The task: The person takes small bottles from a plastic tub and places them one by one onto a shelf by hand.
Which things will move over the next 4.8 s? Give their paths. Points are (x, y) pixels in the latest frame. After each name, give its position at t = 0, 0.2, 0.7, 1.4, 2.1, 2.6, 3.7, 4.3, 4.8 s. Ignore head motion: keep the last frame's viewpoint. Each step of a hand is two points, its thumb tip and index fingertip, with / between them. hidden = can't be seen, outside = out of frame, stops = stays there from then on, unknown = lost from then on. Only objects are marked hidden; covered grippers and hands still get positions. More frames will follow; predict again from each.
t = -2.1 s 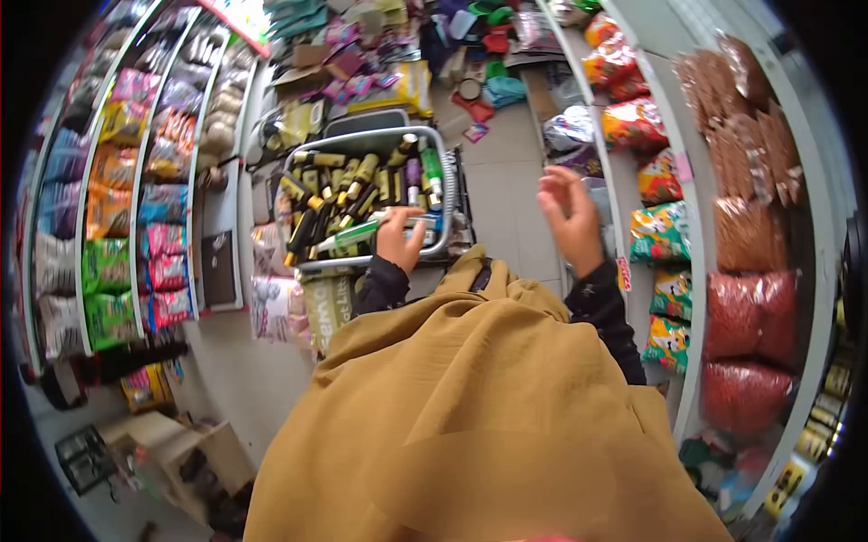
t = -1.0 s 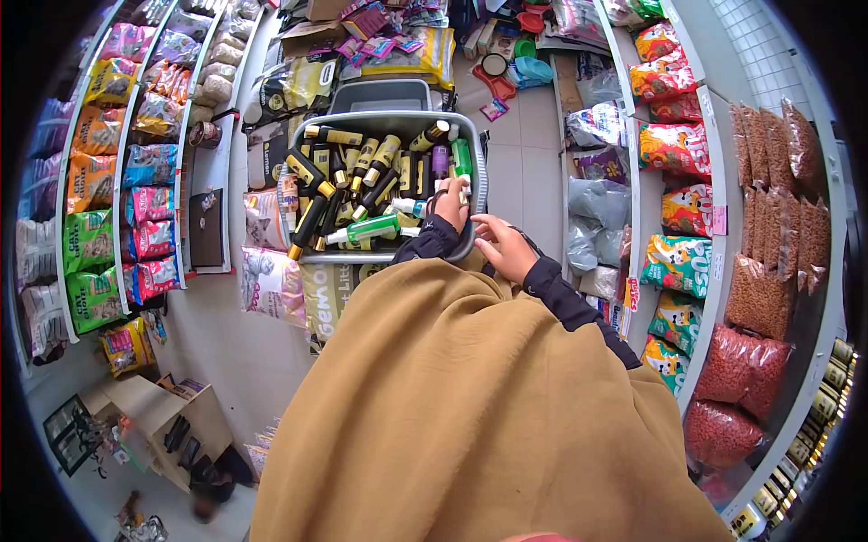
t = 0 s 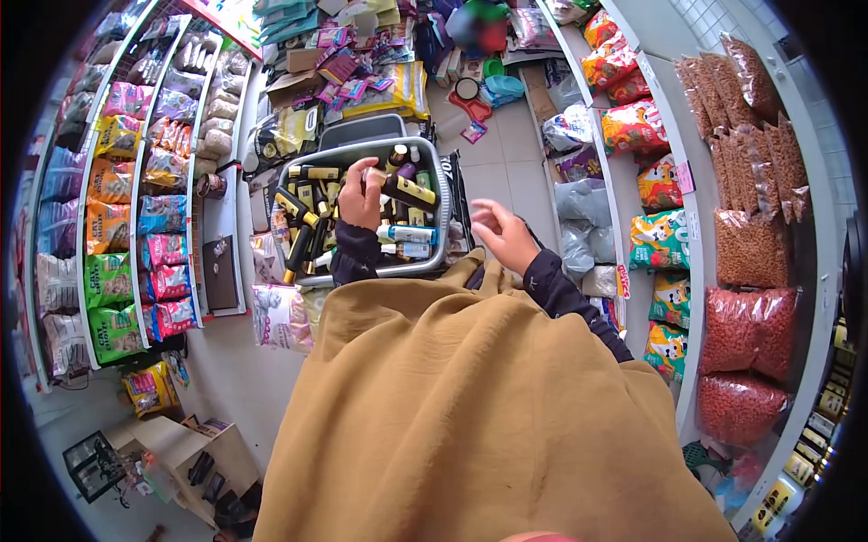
dark bottle with yellow label and gold cap: (406, 190) (441, 198) (618, 228) (776, 375) hidden hidden hidden hidden hidden
left hand: (373, 171)/(373, 159) (392, 163)/(403, 141) (617, 235)/(625, 197) (759, 386)/(778, 371) (830, 370)/(838, 367) (823, 357)/(824, 351) (821, 357)/(825, 349) (821, 358)/(825, 349) (765, 348)/(786, 344)
right hand: (476, 226)/(474, 205) (489, 210)/(473, 197) (647, 279)/(615, 244) (755, 413)/(770, 373) unknown

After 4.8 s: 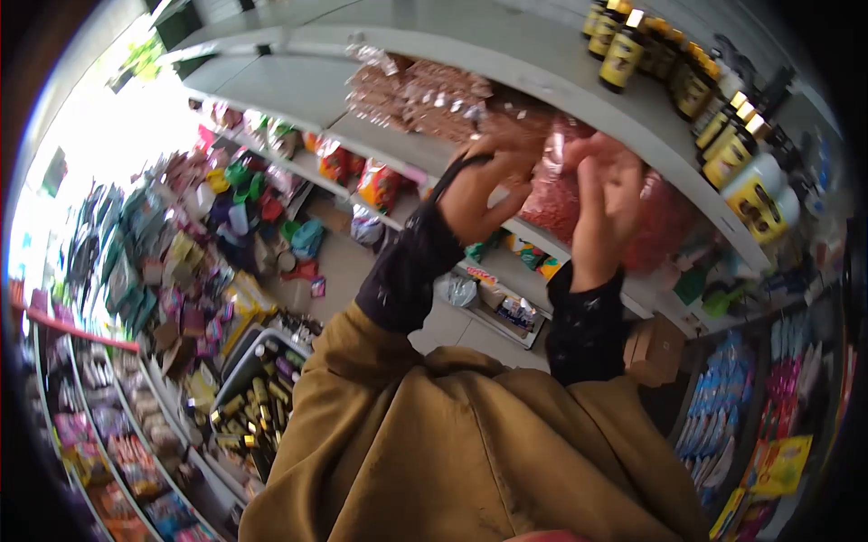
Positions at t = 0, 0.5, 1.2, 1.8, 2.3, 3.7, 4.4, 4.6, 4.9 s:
dark bottle with yellow label and gold cap: hidden hidden hidden hidden (295, 382) (489, 248) (707, 94) (662, 72) (645, 68)
left hand: (524, 191)/(534, 160) (327, 376)/(324, 367) (311, 385)/(302, 390) (321, 385)/(312, 394) (306, 384)/(293, 377) (474, 315)/(463, 243) (599, 125)/(597, 81) (587, 134)/(589, 92) (586, 131)/(590, 91)
right hand: (585, 161)/(593, 138) (337, 345)/(331, 337) (321, 387)/(310, 378) (327, 389)/(317, 382) (323, 375)/(316, 368) (503, 267)/(505, 214) (698, 113)/(725, 84) (658, 83)/(681, 56) (643, 78)/(664, 51)

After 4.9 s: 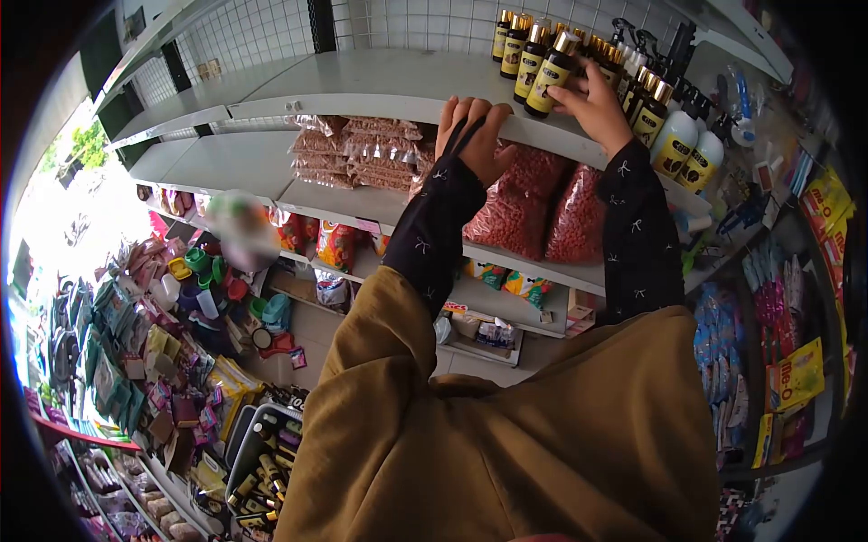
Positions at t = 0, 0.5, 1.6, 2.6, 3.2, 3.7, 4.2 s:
dark bottle with yellow label and gold cap: (551, 76) (546, 77) (529, 68) stops
left hand: (511, 147)/(507, 111) (509, 146)/(507, 113) (508, 145)/(506, 109) (373, 322)/(370, 306) (322, 484)/(319, 482) (311, 465)/(296, 469) (305, 475)/(294, 472)
right hand: (551, 85)/(565, 54) (547, 95)/(554, 70) (526, 93)/(541, 73) (401, 269)/(397, 263) (327, 446)/(320, 441) (335, 454)/(322, 449) (336, 449)/(327, 445)

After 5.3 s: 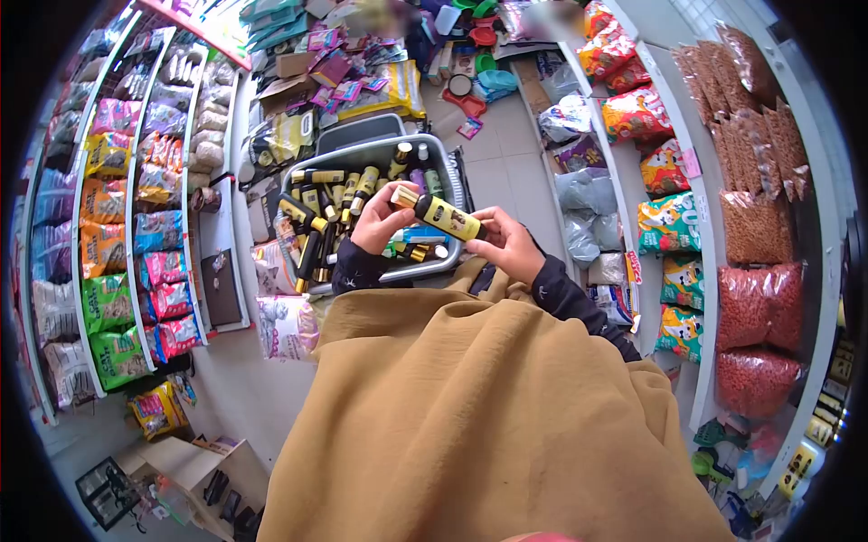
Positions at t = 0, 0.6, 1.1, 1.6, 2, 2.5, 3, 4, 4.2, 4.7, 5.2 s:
dark bottle with yellow label and gold cap: (442, 214) (414, 200) (444, 224) (435, 208) (422, 212) (423, 213) (426, 212) hidden hidden hidden hidden
dark bottle with yellow label and gold cap: (365, 187) (365, 187) (365, 187) (365, 187) (365, 187) (359, 192) (375, 218) (593, 211) (632, 225) (718, 307) (756, 406)
left hand: (412, 215)/(418, 187) (405, 200)/(399, 186) (424, 205)/(423, 197) (370, 225)/(360, 211) (372, 222)/(354, 206) (357, 210)/(345, 205) (366, 221)/(353, 206) (573, 194)/(585, 180) (622, 211)/(633, 193) (726, 300)/(736, 283) (737, 410)/(763, 384)
right hand: (471, 245)/(470, 219) (493, 239)/(495, 219) (464, 246)/(469, 223) (432, 235)/(446, 221) (427, 236)/(432, 211) (433, 238)/(436, 217) (444, 236)/(446, 216) (588, 266)/(614, 227) (620, 285)/(647, 247) (703, 355)/(731, 322) (739, 423)/(769, 399)

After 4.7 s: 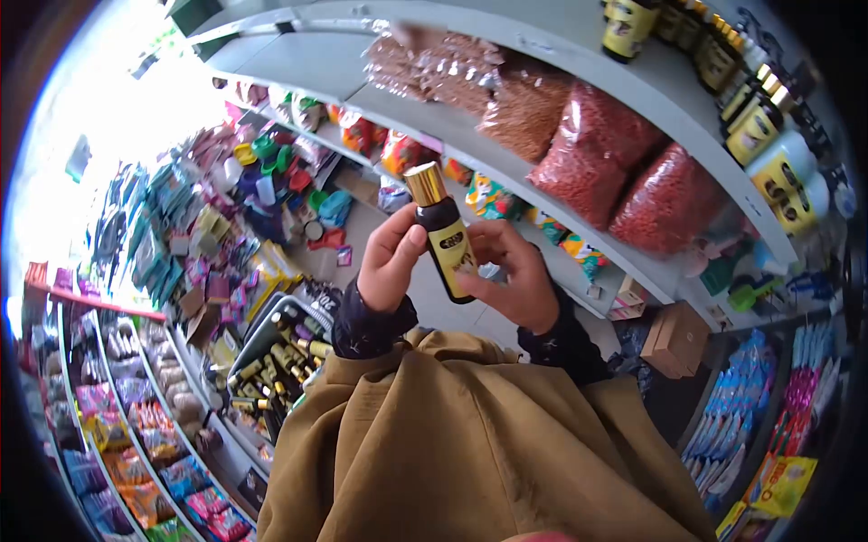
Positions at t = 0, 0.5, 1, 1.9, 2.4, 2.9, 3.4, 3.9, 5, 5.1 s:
dark bottle with yellow label and gold cap: (443, 234) (617, 237) (633, 212) (612, 128) (710, 15) hidden hidden hidden hidden hidden
left hand: (417, 230)/(436, 202) (578, 270)/(592, 213) (569, 261)/(594, 200) (542, 170)/(589, 129) (560, 96)/(577, 44) unknown
right hand: (461, 280)/(465, 229) (594, 277)/(630, 210) (609, 243)/(659, 190) (667, 117)/(683, 90) unknown

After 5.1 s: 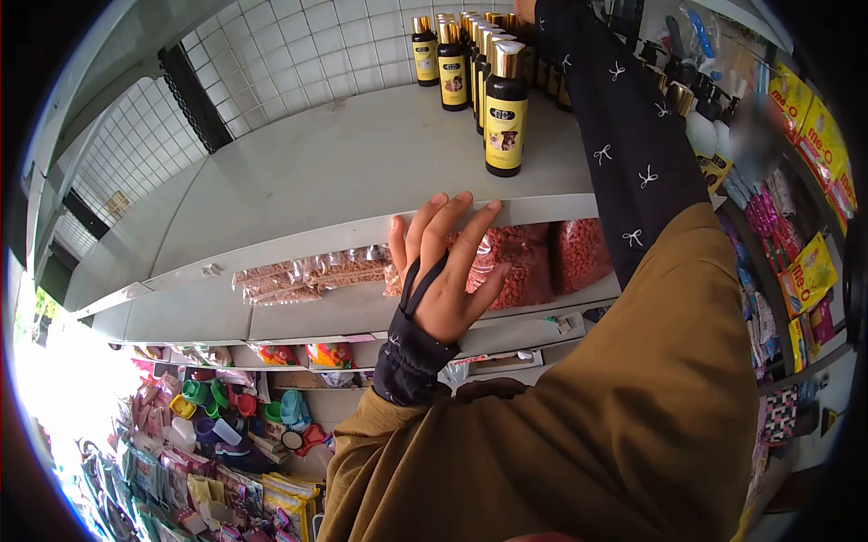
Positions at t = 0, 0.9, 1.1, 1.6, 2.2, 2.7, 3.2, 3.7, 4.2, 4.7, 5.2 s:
left hand: (494, 268)/(492, 209) (495, 269)/(493, 213) (496, 269)/(494, 214) (497, 263)/(493, 211) (459, 333)/(433, 305) outside outside outside outside outside outside
right hand: (526, 19)/(531, 20) (537, 18)/(542, 19) outside (533, 357)/(517, 355) (564, 351)/(559, 349) (535, 374)/(530, 369) (440, 448)/(439, 442) outside stops

